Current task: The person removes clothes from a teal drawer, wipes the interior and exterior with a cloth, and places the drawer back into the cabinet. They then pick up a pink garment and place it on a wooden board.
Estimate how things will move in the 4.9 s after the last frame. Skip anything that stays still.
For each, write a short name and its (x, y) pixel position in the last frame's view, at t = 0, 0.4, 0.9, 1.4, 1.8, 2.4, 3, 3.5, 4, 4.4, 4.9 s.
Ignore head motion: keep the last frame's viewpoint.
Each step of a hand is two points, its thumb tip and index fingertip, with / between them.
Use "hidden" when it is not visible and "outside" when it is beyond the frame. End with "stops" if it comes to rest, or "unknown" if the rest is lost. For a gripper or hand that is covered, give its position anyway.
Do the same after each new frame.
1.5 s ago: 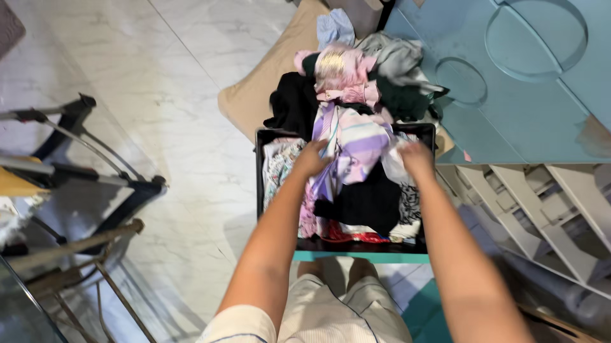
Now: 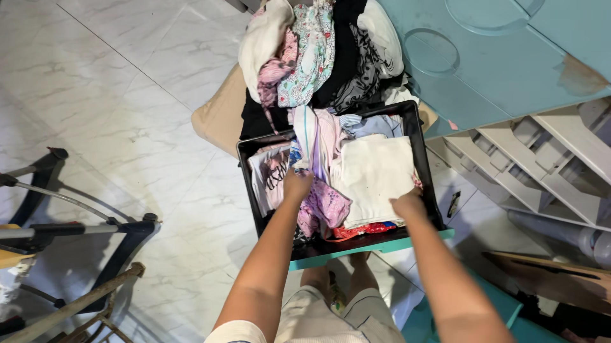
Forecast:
folded cream garment: (376, 178) (371, 168) (360, 41) (360, 41) (360, 41) (360, 41) (360, 41) hidden hidden hidden hidden
bunch of red and lilac clothes: (327, 195) (328, 200) (345, 190) (329, 186) (333, 127) (298, 95) stops
stack of pale pink, blue and striped clothes: hidden hidden (262, 168) (262, 168) (262, 168) (329, 180) (328, 186) (358, 70) (335, 51) (360, 65) (360, 65)
black garment with white pattern: hidden (280, 219) (280, 219) (280, 219) (280, 219) (280, 219) (280, 219) (280, 219) (280, 219) (309, 189) (331, 177)
peach garment: hidden hidden hidden hidden hidden hidden hidden (346, 151) (346, 151) (373, 159) (369, 165)
left hand: (312, 174)/(294, 168) (310, 204)/(290, 188) (310, 193)/(285, 179) (322, 208)/(308, 193) (311, 124)/(290, 98) (272, 141)/(247, 142) (289, 176)/(278, 184) (274, 119)/(273, 108) (302, 92)/(280, 79) (307, 181)/(298, 171) (321, 187)/(318, 181)
right hand: (391, 198)/(410, 191) (386, 176)/(399, 150) (406, 95)/(425, 69) (329, 227)/(336, 209) (350, 133)/(361, 104) (374, 152)/(386, 148) (366, 189)/(379, 186) (403, 118)/(421, 110) (371, 102)/(374, 85) (393, 166)/(417, 164) (371, 179)/(377, 178)

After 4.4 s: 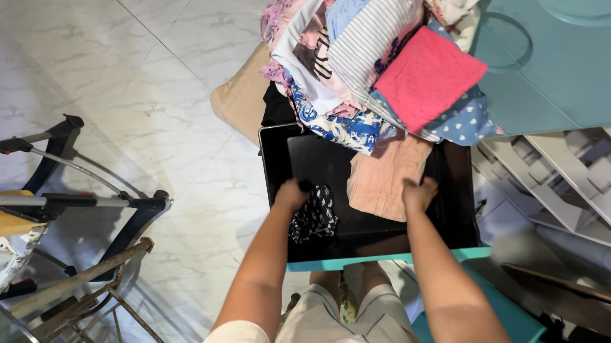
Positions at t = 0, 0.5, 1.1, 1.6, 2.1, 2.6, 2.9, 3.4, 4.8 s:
black drawer with teal front: (368, 195) (368, 195) (368, 195) (368, 195) (368, 195) (396, 232) (405, 240) outside outside
stack of pale pink, blue and striped clothes: (382, 67) (382, 67) (382, 67) (393, 120) (454, 135) hidden hidden hidden hidden
black garment with white pattern: (313, 214) (342, 206) (417, 18) (362, 48) stops
peach garment: (387, 179) (380, 182) outside (436, 48) stops
left hand: (308, 194)/(298, 182) (325, 206)/(322, 198) (366, 39)/(321, 23) (369, 141)/(384, 103) (353, 116)/(368, 95) (316, 146)/(300, 122) (273, 195)/(270, 203) (293, 158)/(313, 148) (408, 267)/(416, 254)
right hand: (403, 178)/(429, 178) (378, 191)/(383, 190) (447, 85)/(472, 30) (418, 146)/(426, 146) (431, 149)/(439, 149) (453, 202)/(460, 209) (485, 220)/(499, 239) (526, 276)/(565, 268) (572, 337)/(557, 319)

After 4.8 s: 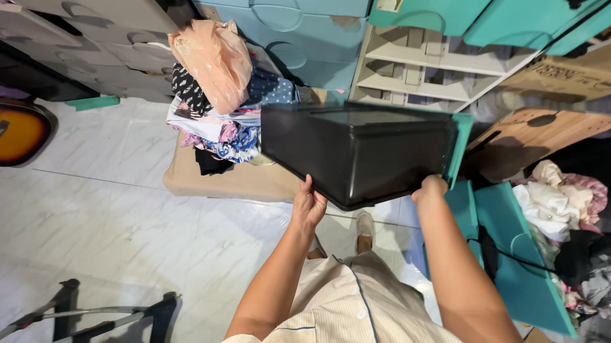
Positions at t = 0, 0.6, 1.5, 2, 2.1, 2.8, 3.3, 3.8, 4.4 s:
black drawer with teal front: (361, 152) (369, 111) (306, 117) (279, 89) (339, 98) (170, 108) (214, 119) (169, 150) (128, 157)
left hand: (306, 177)/(309, 169) (226, 143)/(253, 122) (172, 121)/(195, 101) (213, 137)/(221, 133) (210, 135)/(217, 137) (281, 140)/(271, 106) (193, 140)/(177, 125) (142, 169)/(142, 162) (125, 160)/(124, 169)
right hand: (440, 170)/(432, 167) (444, 130)/(428, 128) (448, 95)/(427, 101) (495, 89)/(465, 101) (487, 83)/(459, 98) (298, 78)/(305, 97) (217, 75)/(219, 82) (146, 38)/(150, 32) (176, 23)/(171, 8)

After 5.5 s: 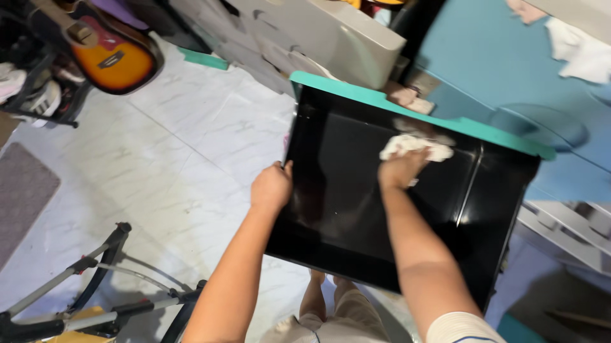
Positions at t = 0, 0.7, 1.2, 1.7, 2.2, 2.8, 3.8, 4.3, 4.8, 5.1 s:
black drawer with teal front: (401, 191) (385, 189) (392, 187) (390, 193) (400, 190) (412, 206) (400, 197) (398, 207) (373, 201) (373, 192)
white wiping cloth: (415, 149) (424, 160) (322, 136) (319, 221) (345, 175) (327, 239) (473, 255) (356, 260) (474, 186) (429, 176)
left hand: (289, 162)/(281, 173) (269, 162)/(266, 176) (272, 166)/(269, 181) (273, 166)/(267, 182) (280, 169)/(274, 186) (287, 177)/(281, 190) (295, 172)/(291, 190) (298, 174)/(288, 186) (290, 178)/(278, 194) (290, 176)/(276, 191)
right hand: (398, 147)/(415, 143) (447, 161)/(443, 155) (315, 143)/(311, 122) (318, 232)/(306, 229) (339, 188)/(338, 163) (320, 251)/(310, 250) (447, 260)/(449, 257) (353, 250)/(355, 243) (441, 195)/(468, 179) (391, 158)/(411, 151)

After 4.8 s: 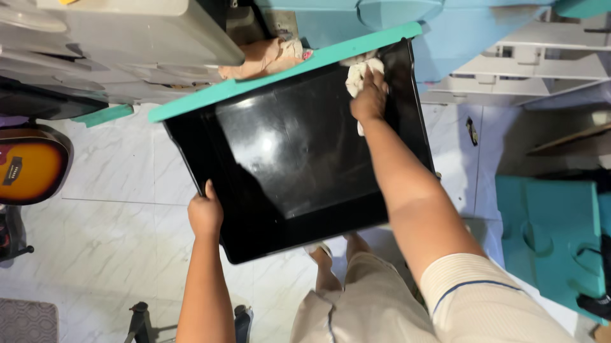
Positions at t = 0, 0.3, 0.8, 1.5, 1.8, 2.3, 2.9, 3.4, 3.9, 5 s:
black drawer with teal front: (301, 148) (295, 140) (309, 144) (303, 148) (302, 137) (296, 138) (280, 142) (290, 137) (292, 141) (308, 136)
white wiping cloth: (364, 78) (327, 95) (297, 91) (283, 96) (198, 126) (179, 91) (256, 92) (270, 211) (337, 106) (386, 87)
left hand: (210, 181)/(214, 201) (209, 180)/(210, 200) (199, 185)/(204, 201) (190, 187)/(197, 196) (193, 187)/(203, 199) (188, 188)/(199, 198) (187, 192)/(202, 201) (194, 185)/(206, 196) (204, 185)/(211, 195) (204, 179)/(210, 179)
right hand: (355, 100)/(368, 70) (293, 97)/(306, 79) (307, 108)/(292, 96) (262, 118)/(258, 100) (204, 136)/(193, 130) (206, 113)/(181, 107) (261, 102)/(254, 93) (278, 215)/(271, 214) (333, 93)/(331, 101) (373, 80)/(379, 80)

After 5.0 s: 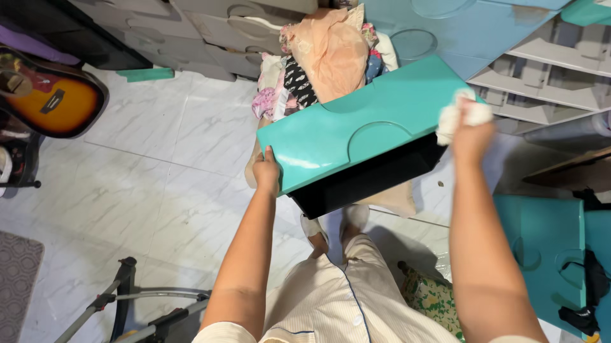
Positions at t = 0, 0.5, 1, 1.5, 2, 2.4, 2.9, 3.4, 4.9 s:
black drawer with teal front: (368, 143) (366, 140) (363, 141) (359, 146) (358, 144) (349, 145) (345, 145) (349, 137) (355, 135)
white wiping cloth: (460, 116) (325, 131) (380, 137) (363, 135) (390, 137) (438, 147) (427, 119) (334, 137) (363, 133)
left hand: (268, 148)/(268, 152) (260, 147)/(257, 151) (256, 145)/(253, 146) (259, 146)/(257, 148) (257, 147)/(254, 149) (250, 145)/(252, 148) (246, 147)/(243, 148) (250, 148)/(245, 152) (252, 163)/(258, 166)
right hand: (453, 106)/(454, 110) (321, 151)/(312, 135) (364, 159)/(359, 151) (344, 143)/(347, 136) (377, 126)/(384, 119) (436, 132)/(436, 131) (449, 97)/(445, 91) (305, 144)/(296, 140) (368, 128)/(354, 112)

